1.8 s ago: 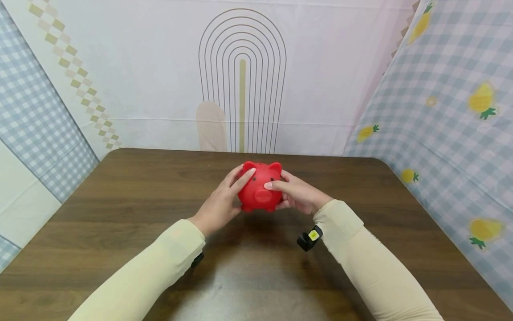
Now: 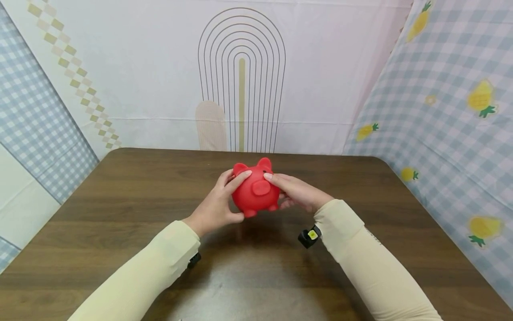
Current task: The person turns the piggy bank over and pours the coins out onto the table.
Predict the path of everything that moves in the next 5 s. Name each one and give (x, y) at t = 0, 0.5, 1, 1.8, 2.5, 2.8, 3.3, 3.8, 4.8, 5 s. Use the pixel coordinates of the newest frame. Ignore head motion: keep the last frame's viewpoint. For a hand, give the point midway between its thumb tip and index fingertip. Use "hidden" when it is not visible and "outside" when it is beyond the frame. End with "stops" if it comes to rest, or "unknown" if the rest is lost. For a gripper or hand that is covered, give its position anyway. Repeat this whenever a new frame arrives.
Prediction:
red piggy bank: (256, 189) (253, 185) (248, 182) (244, 177) (242, 173) (242, 172) (244, 171) stops
black round stopper: hidden (261, 206) (257, 201) (254, 192) (254, 185) (254, 183) (257, 182) (260, 181) stops
left hand: (251, 194) (249, 189) (245, 184) (239, 178) (238, 173) (239, 172) (241, 171) (243, 171) stops
right hand: (265, 180) (265, 176) (270, 170) (272, 178) (266, 183) stops

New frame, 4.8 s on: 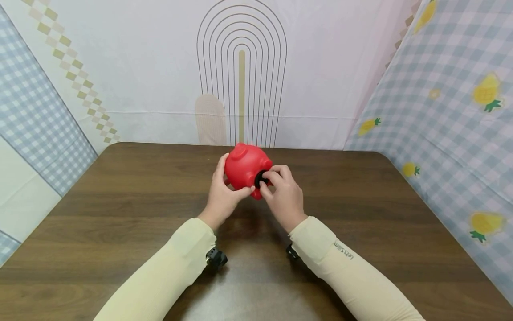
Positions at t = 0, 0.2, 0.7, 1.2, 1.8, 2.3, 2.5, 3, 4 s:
black round stopper: (261, 180) (261, 181) (260, 182) (260, 184) (259, 186) (259, 185) (260, 184) (261, 185) (274, 181)
right hand: (263, 180) (263, 181) (263, 181) (263, 184) (262, 186) (263, 185) (263, 185) (265, 185) (278, 180)

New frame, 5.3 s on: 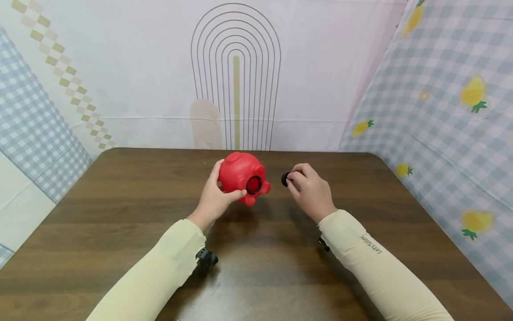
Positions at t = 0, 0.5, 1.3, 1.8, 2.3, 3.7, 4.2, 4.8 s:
black round stopper: (286, 179) (299, 180) (309, 190) (309, 192) (311, 194) (312, 197) (312, 197) hidden
right hand: (289, 179) (300, 182) (311, 190) (312, 191) (314, 194) (315, 195) (310, 189) (296, 182)

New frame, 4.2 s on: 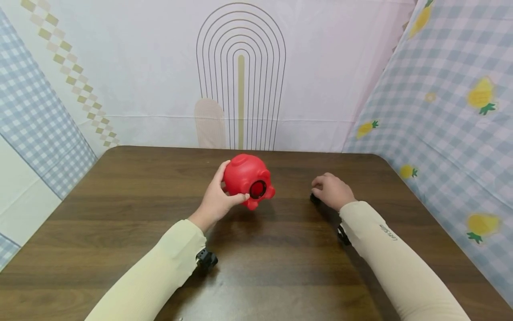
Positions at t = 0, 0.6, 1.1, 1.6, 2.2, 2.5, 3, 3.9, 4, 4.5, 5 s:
red piggy bank: (247, 179) (250, 180) (251, 180) (253, 182) (255, 184) (256, 187) (259, 190) (263, 193) stops
left hand: (243, 177) (246, 179) (245, 179) (248, 181) (250, 184) (252, 186) (255, 190) stops
right hand: (314, 189) (299, 183) (288, 179) (275, 175) (270, 172) (269, 171) (267, 170) (266, 171) (267, 172) (269, 172) (273, 172)

